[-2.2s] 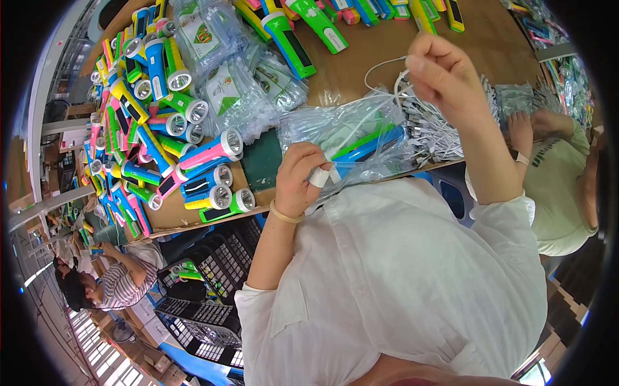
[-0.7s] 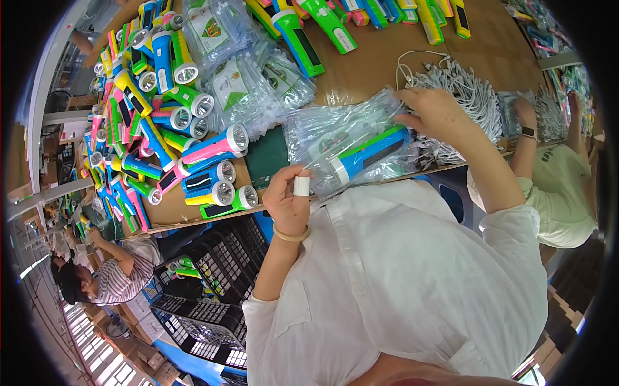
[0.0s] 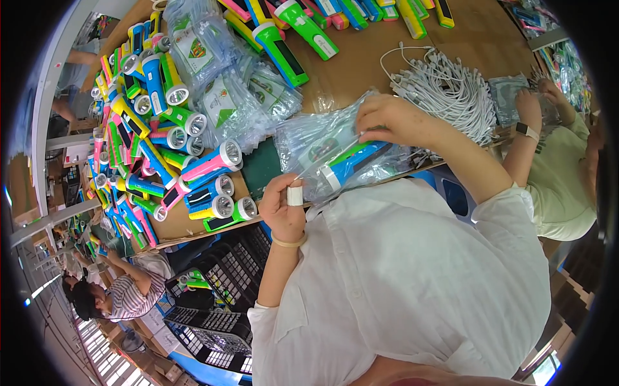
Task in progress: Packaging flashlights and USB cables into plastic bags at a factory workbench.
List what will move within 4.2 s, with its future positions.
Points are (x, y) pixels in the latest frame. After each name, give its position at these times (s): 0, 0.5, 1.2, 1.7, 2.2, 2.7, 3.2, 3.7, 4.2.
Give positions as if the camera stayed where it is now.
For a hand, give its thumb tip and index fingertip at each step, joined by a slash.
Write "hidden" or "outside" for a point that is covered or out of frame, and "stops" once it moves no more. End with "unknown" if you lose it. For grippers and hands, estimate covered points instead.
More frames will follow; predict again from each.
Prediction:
blue and green flashlight: (355, 162) (409, 14) hidden hidden hidden hidden hidden hidden hidden
clear plastic bag: (346, 154) (414, 9) hidden hidden hidden hidden hidden hidden hidden
pink and green flashlight: (308, 29) (308, 29) (308, 29) (308, 29) (308, 29) (308, 29) (308, 29) (304, 24) (325, 78)
clear plastic bag: hidden hidden hidden (363, 147) (361, 147) (352, 163) (354, 162) (363, 134) (366, 150)
left hand: (297, 183)/(295, 178) (318, 142)/(309, 126) (331, 139)/(333, 128) (339, 135)/(340, 126) (322, 150)/(326, 141) (314, 159)/(312, 150) (316, 164)/(315, 150) (339, 188)/(351, 180) (337, 181)/(339, 173)
right hand: (364, 143)/(361, 132) (443, 19)/(439, 25) (358, 97)/(350, 83) (361, 128)/(360, 121) (378, 125)/(378, 120) (343, 150)/(326, 148) (341, 155)/(336, 151) (312, 49)/(312, 20) (336, 108)/(316, 73)

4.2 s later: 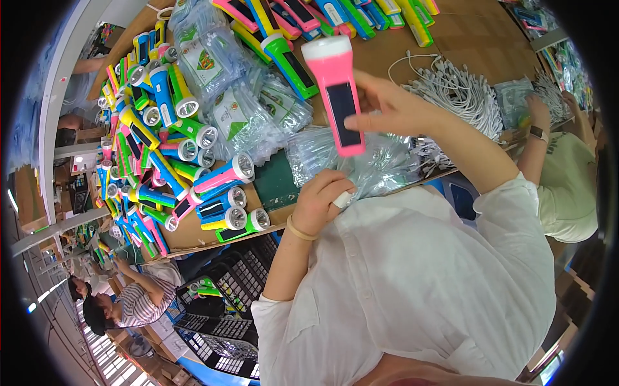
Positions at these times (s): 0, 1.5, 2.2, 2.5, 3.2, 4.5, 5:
pink and green flashlight: (338, 95) (377, 172) (362, 183) (356, 196) (370, 183) hidden hidden
clear plastic bag: (377, 162) (373, 163) (361, 175) (359, 189) (366, 171) hidden hidden
white USB cable: hidden (371, 104) (350, 163) hidden hidden hidden hidden
clear plastic bag: hidden hidden hidden hidden hidden (379, 169) (363, 175)
left hand: (349, 193)/(350, 185) (347, 187)/(342, 183) (329, 190)/(325, 186) (331, 190)/(329, 183) (337, 164)/(333, 150) (352, 161)/(351, 153) (330, 177)/(326, 169)
right hand: (348, 124)/(328, 87) (441, 81)/(450, 103) (362, 164)/(362, 154) (345, 188)/(346, 181) (400, 160)/(402, 152) (366, 159)/(362, 151) (354, 168)/(342, 165)

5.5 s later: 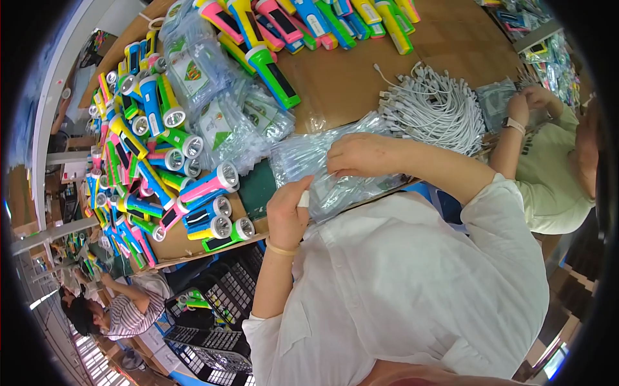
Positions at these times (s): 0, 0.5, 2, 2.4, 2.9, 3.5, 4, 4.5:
green and yellow flashlight: (395, 29) (395, 25) (340, 158) (349, 191) (361, 176) (361, 177) (350, 182) (343, 196)
clear plastic bag: (348, 183) (365, 161) (355, 187) (361, 187) (359, 172) (358, 172) (349, 177) (345, 193)
white USB cable: hidden hidden hidden hidden (415, 93) (369, 117) (341, 157) hidden
left hand: (304, 192)/(310, 179) (335, 199)/(338, 193) (331, 191)/(323, 187) (337, 188)/(332, 184) (324, 187)/(315, 184) (323, 188)/(314, 185) (308, 195)/(299, 190) (312, 193)/(313, 187)
right hand: (341, 176)/(335, 171) (394, 35)/(407, 27) (347, 174)/(332, 149) (363, 184)/(351, 175) (417, 92)/(419, 90) (417, 93)/(423, 108) (372, 160)/(382, 157) (328, 193)/(329, 184)

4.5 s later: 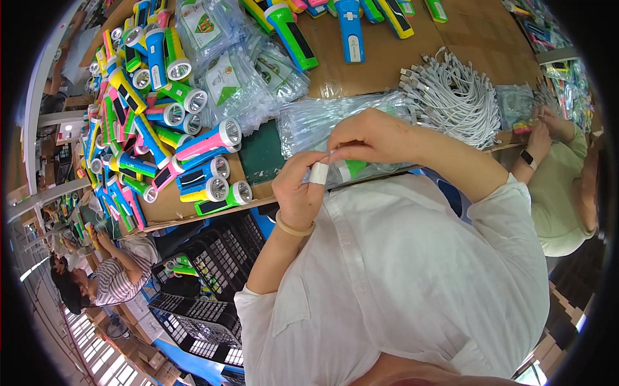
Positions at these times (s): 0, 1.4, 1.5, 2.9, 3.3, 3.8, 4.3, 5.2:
blue and yellow flashlight: (350, 30) (350, 30) (350, 30) (350, 30) (350, 28) (346, 55) (357, 139) (374, 149)
clear plastic bag: hidden (371, 137) (371, 137) (354, 152) (363, 135) (376, 141) (361, 162) (370, 144)
left hand: (321, 161)/(322, 154) (337, 132)/(340, 121) (338, 133)/(341, 121) (310, 156)/(311, 146) (318, 163)/(322, 154) (342, 168)/(352, 160) (325, 164)/(326, 157) (335, 162)/(331, 155)
right hand: (338, 162)/(340, 153) (425, 22)/(419, 4) (406, 44)/(399, 25) (344, 140)/(338, 137) (352, 61)/(363, 26) (350, 75)/(343, 40) (384, 149)/(366, 126) (473, 38)/(471, 48)

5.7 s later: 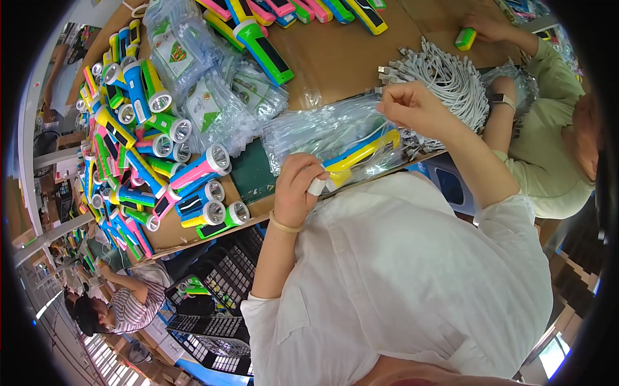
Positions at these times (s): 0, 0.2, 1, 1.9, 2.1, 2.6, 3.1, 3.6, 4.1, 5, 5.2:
blue and yellow flashlight: (362, 154) (353, 158) (355, 160) (411, 4) hidden hidden hidden hidden hidden hidden hidden
clear plastic bag: (358, 150) (351, 153) (344, 153) (412, 0) hidden hidden hidden hidden hidden hidden hidden
white USB cable: (372, 132) (341, 139) hidden hidden hidden hidden hidden hidden hidden hidden hidden
clear plastic bag with green label: hidden hidden hidden hidden hidden (355, 148) (351, 145) (344, 165) (339, 163) (413, 46) (401, 44)
left hand: (326, 175)/(321, 169) (310, 172)/(302, 165) (297, 182)/(297, 177) (327, 138)/(326, 124) (333, 135)/(332, 127) (333, 140)/(330, 135) (313, 153)/(310, 147) (310, 164)/(305, 156) (299, 160)/(291, 154) (316, 138)/(317, 131) (318, 137)/(316, 126)
right hand: (377, 108)/(398, 119) (367, 133)/(386, 132) (379, 137)/(378, 129) outside/(441, 2) unknown

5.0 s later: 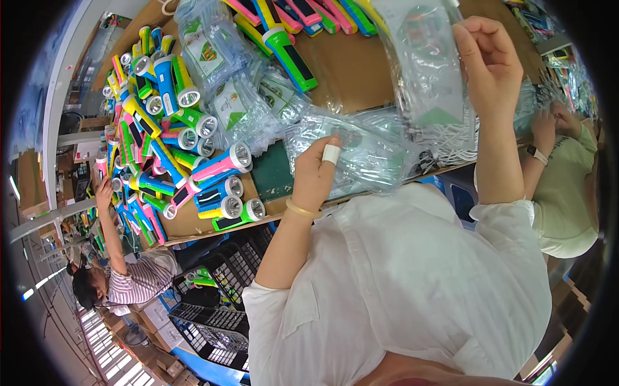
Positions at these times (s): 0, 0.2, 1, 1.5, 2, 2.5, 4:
clear plastic bag with green label: (427, 63) (415, 61) (347, 159) (354, 133) (348, 175) (353, 175) (363, 175)
yellow and blue flashlight: (386, 23) (386, 23) (386, 23) (386, 23) (386, 23) (386, 23) (345, 127)
left hand: (334, 145)/(336, 139) (335, 144)/(335, 133) (326, 137)/(321, 123) (302, 166)/(299, 157) (320, 172)/(317, 160) (327, 176)/(326, 161) (339, 179)/(328, 177)
right hand: (457, 33)/(459, 26) (437, 37)/(440, 30) (341, 122)/(339, 116) (398, 83)/(395, 77) (344, 161)/(326, 160) (351, 163)/(351, 155) (337, 126)/(339, 128)

